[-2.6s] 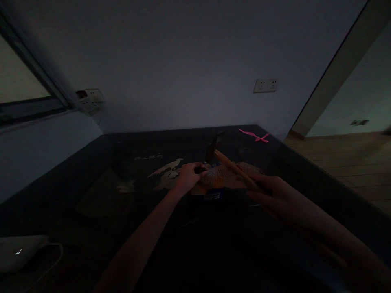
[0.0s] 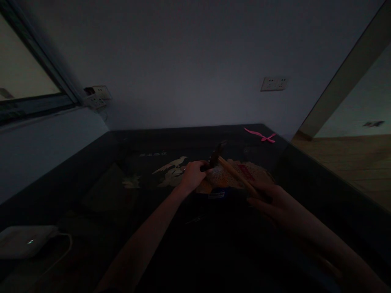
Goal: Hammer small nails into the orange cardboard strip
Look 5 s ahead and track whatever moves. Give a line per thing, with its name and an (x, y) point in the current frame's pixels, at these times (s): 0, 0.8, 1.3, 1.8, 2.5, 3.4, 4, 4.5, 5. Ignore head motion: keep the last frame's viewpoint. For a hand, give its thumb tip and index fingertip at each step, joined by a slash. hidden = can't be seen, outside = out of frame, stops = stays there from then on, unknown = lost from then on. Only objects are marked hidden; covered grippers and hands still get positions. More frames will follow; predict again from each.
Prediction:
wooden-handled hammer: (241, 178) (242, 179) (243, 175) (242, 177) (258, 175) (254, 180) stops
left hand: (210, 171)/(211, 168) (210, 171)/(212, 168) (211, 170)/(213, 168) (210, 170)/(212, 168) (213, 172)/(214, 161) (203, 170)/(204, 170) (195, 173)/(194, 169) (186, 222)/(187, 223) (183, 211)/(184, 212)
right hand: (246, 199)/(238, 194) (247, 198)/(239, 193) (248, 198)/(239, 191) (247, 198)/(238, 193) (256, 194)/(251, 181) (254, 197)/(247, 186) stops

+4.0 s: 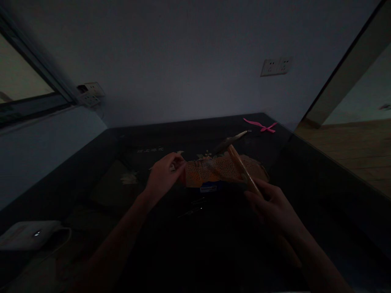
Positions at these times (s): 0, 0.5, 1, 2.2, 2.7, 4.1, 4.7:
wooden-handled hammer: (246, 173) (245, 174) (244, 174) (241, 176) (240, 176) stops
small metal nail: hidden hidden (182, 204) (178, 168) (175, 168) (204, 154) (206, 157)
left hand: (185, 168)/(184, 164) (179, 215)/(181, 216) (174, 206)/(176, 206) (177, 175)/(176, 165) (172, 170)/(175, 166) (205, 154)/(201, 151) (206, 158)/(204, 157)
right hand: (243, 191)/(239, 180) (242, 193)/(239, 181) (241, 193)/(238, 181) (240, 194)/(235, 183) (240, 194)/(235, 184) (239, 197)/(232, 186) (237, 197)/(231, 186)

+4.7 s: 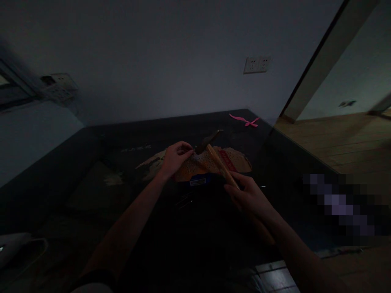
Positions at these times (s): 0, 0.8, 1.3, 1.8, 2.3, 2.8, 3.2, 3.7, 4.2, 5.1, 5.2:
wooden-handled hammer: (224, 168) (225, 165) (217, 161) (220, 157) (220, 157) (216, 162) (217, 160) (217, 162) (218, 159) (212, 161) (210, 164)
small metal nail: (194, 151) (194, 156) (192, 157) (193, 155) (193, 155) (190, 158) (190, 158) (192, 158) (193, 156) (190, 158) (189, 158)
left hand: (194, 152)/(192, 151) (193, 157)/(193, 156) (193, 158)/(193, 156) (193, 159)/(194, 157) (193, 159)/(193, 157) (193, 159)/(194, 156) (190, 161)/(194, 154) (191, 159)/(193, 156) stops
right hand: (223, 186)/(218, 177) (224, 183)/(220, 173) (225, 179)/(218, 174) (227, 177)/(217, 171) (226, 176)/(218, 171) (224, 180)/(217, 177) (224, 179)/(217, 173) (223, 179)/(218, 177) (224, 179)/(218, 175) (220, 180)/(213, 176) (220, 180)/(212, 178)

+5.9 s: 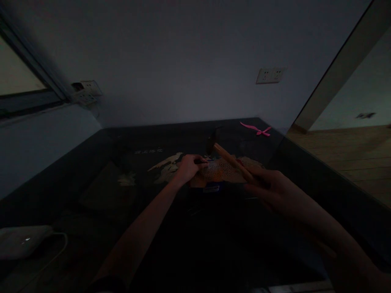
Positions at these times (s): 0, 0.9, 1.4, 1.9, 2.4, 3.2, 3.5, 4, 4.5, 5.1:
wooden-handled hammer: (238, 165) (249, 167) (249, 168) (250, 169) (248, 170) (248, 170) (248, 169) (247, 170) (247, 167) (245, 161)
small metal nail: hidden hidden hidden (203, 205) (200, 185) (211, 155) (212, 160) stops
left hand: (206, 165)/(207, 164) (203, 213)/(204, 212) (192, 216)/(193, 218) (199, 205)/(202, 206) (198, 187)/(198, 183) (210, 156)/(209, 155) (211, 161)/(211, 160) (211, 162)/(212, 161) stops
right hand: (245, 186)/(234, 176) (249, 184)/(243, 175) (249, 186)/(243, 175) (249, 187)/(242, 176) (248, 187)/(241, 177) (246, 186)/(240, 177) (246, 185)/(241, 177) (246, 186)/(240, 178) (246, 183)/(240, 174) (252, 184)/(236, 168)

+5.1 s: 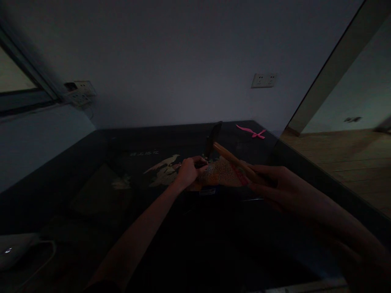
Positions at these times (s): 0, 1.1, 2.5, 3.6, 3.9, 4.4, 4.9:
wooden-handled hammer: (240, 164) (236, 171) (236, 174) (237, 174) (236, 174) (235, 175) (245, 172)
right hand: (247, 187)/(231, 172) (245, 193)/(232, 184) (245, 193)/(237, 191) (246, 194)/(237, 189) (245, 194)/(239, 192) (244, 196)/(237, 193) (244, 189)/(238, 180)

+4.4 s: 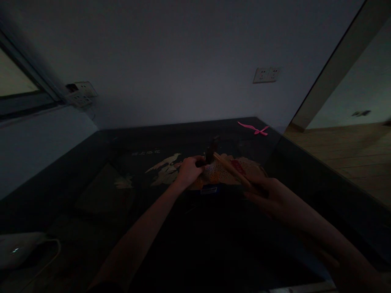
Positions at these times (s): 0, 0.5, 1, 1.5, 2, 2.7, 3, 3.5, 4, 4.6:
wooden-handled hammer: (237, 173) (247, 170) (252, 172) (252, 173) (249, 174) (249, 172) (248, 173) (247, 173) (239, 168) (246, 164)
small metal nail: hidden hidden hidden hidden (201, 208) (210, 160) (211, 162) stops
left hand: (206, 166)/(208, 164) (210, 166)/(210, 161) (201, 212)/(203, 213) (188, 212)/(189, 214) (195, 212)/(200, 209) (209, 161)/(208, 160) (210, 163)/(210, 162) stops
right hand: (246, 195)/(239, 191) (246, 188)/(240, 178) (252, 191)/(245, 180) (253, 192)/(245, 182) (251, 192)/(243, 182) (250, 190)/(243, 180) (249, 192)/(242, 182) (247, 190)/(240, 181) (247, 188)/(235, 175) (250, 187)/(237, 172)

